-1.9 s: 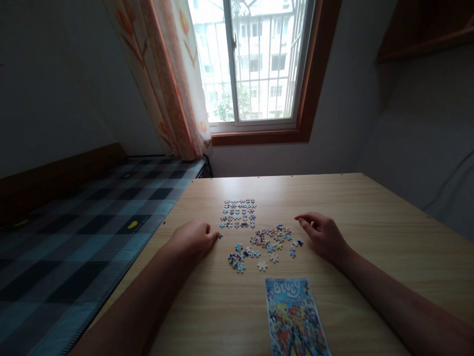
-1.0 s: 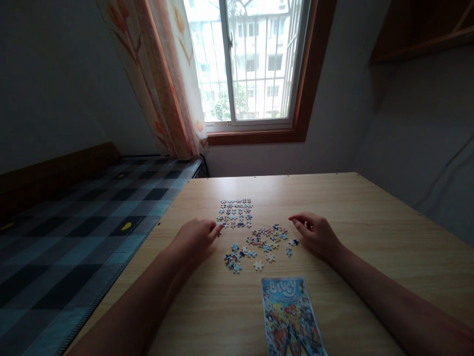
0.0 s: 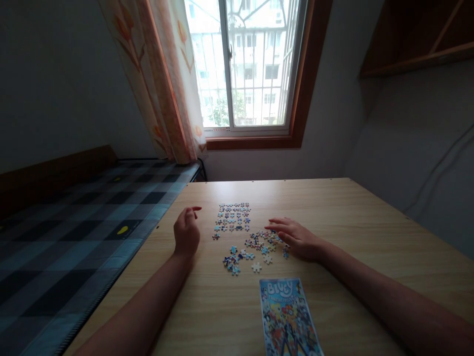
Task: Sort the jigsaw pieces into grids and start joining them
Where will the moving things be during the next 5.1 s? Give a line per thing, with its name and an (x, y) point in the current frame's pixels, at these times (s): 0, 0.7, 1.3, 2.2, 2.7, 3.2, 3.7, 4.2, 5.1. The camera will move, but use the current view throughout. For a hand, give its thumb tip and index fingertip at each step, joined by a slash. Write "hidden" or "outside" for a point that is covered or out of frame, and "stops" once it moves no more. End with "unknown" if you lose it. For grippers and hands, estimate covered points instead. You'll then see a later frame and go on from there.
dark blue patterned jigsaw piece: hidden hidden hidden hidden (274, 227) (282, 207) (280, 202) (278, 201) hidden
left hand: (189, 211)/(200, 210) (187, 210)/(196, 210) (198, 202)/(197, 202) (201, 203)/(201, 203) (204, 206)/(201, 202) stops
right hand: (278, 235)/(266, 229) (277, 204)/(271, 206) (276, 203)/(272, 203) (276, 200)/(274, 197) (275, 226)/(271, 226) (285, 205)/(281, 206) (283, 202)/(280, 203) (282, 202)/(280, 203) (270, 222)/(269, 221)

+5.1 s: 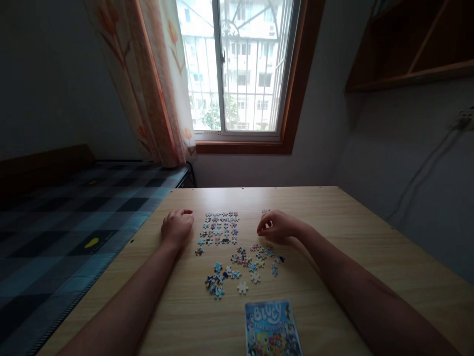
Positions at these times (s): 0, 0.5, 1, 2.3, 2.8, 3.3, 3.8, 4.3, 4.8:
pale multicolored jigsaw piece: (260, 234) (264, 230) (279, 220) (276, 212) stops
tan patterned jigsaw piece: hidden hidden hidden hidden (260, 247) (259, 246) (256, 229) (256, 218) (255, 217)
right hand: (260, 234)/(259, 233) (266, 229)/(263, 230) (282, 219)/(281, 219) (277, 211)/(274, 212) (274, 213)/(271, 213) (262, 244)/(261, 243) (255, 227)/(256, 227) (260, 212)/(258, 213) (261, 209)/(258, 218)

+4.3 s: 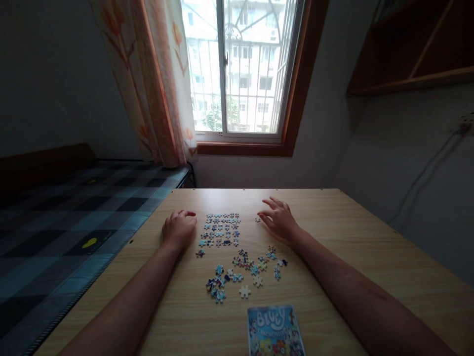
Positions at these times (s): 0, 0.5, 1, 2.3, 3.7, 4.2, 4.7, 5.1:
pinkish patterned jigsaw piece: hidden hidden hidden hidden (292, 228) (283, 213) stops
right hand: (262, 214)/(259, 214) (263, 211)/(259, 220) (262, 209)/(259, 216) (265, 207)/(262, 211) (292, 229)/(293, 227) (284, 212)/(283, 212) (284, 211)/(283, 212) (271, 236)/(277, 235)

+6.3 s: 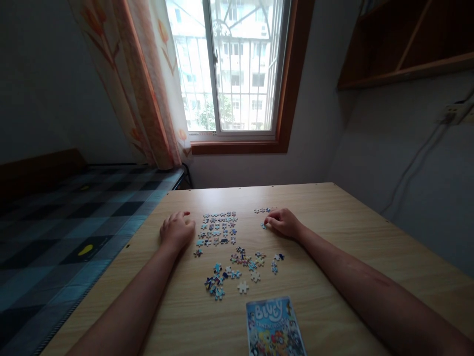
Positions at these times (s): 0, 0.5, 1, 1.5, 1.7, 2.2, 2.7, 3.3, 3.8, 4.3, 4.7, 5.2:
light blue jigsaw piece: (264, 225) (259, 218) stops
navy and white jigsaw piece: (279, 257) (279, 257) (279, 257) (279, 257) (279, 257) (270, 234) (267, 222) (265, 218) stops
blue patterned jigsaw piece: (275, 269) (275, 269) (275, 269) (275, 269) (275, 269) (275, 269) (275, 269) (275, 269) (275, 269) (275, 269) (276, 267) (277, 220)
right hand: (267, 220)/(266, 225) (262, 217)/(259, 219) (262, 218)/(258, 218) (264, 219)/(263, 222) (273, 243)/(279, 239) (272, 236)/(279, 237) (271, 217)/(270, 221) (268, 217)/(265, 218) (268, 217)/(265, 218) (266, 236)/(272, 236) (276, 264)/(282, 253) (278, 217)/(277, 218)

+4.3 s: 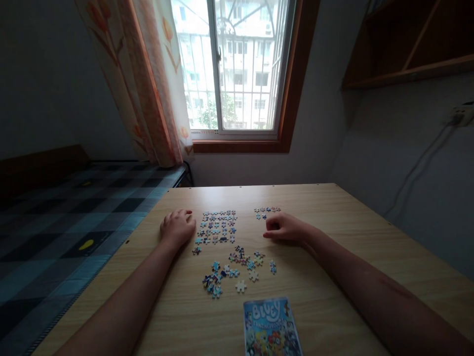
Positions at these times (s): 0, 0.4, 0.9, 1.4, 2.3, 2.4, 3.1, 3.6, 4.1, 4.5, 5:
blue patterned jigsaw piece: (273, 268) (274, 267) (277, 219) (272, 217) hidden hidden (270, 217) stops
purple patterned jigsaw piece: hidden hidden hidden (240, 249) (240, 249) (240, 249) (273, 224) (276, 217) stops
cream and brown jigsaw piece: hidden hidden hidden hidden hidden hidden (233, 257) (233, 257) (233, 257) (233, 257) (266, 233)
right hand: (265, 236)/(272, 235) (275, 264)/(281, 253) (278, 217)/(276, 218) (274, 217)/(272, 218) (260, 224)/(257, 226) (253, 236)/(248, 238) (278, 227)/(275, 229) (279, 217)/(277, 217) (267, 223)/(265, 225) (248, 255)/(231, 259) (269, 235)/(268, 236)

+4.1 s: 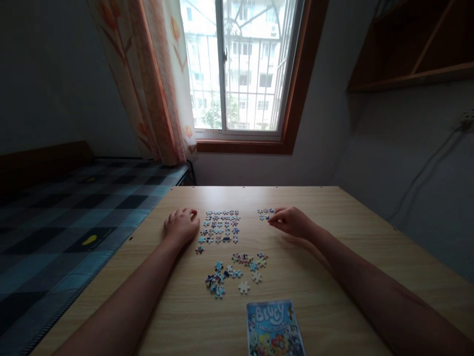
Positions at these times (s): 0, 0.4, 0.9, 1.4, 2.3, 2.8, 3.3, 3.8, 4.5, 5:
cream and brown jigsaw piece: (236, 257) (235, 257) (269, 234) (288, 220) stops
dark reddish jigsaw piece: hidden hidden (250, 250) (250, 250) (250, 250) (250, 250) (250, 250) (250, 250) (264, 225) (263, 225)
right hand: (271, 224)/(268, 226) (251, 255)/(235, 259) (273, 236)/(271, 237) (293, 219)/(290, 220) (288, 217)/(285, 217) (288, 216)/(286, 216) (291, 207)/(286, 210) (260, 244)/(252, 247) (270, 224)/(264, 225) (271, 220)/(266, 222)

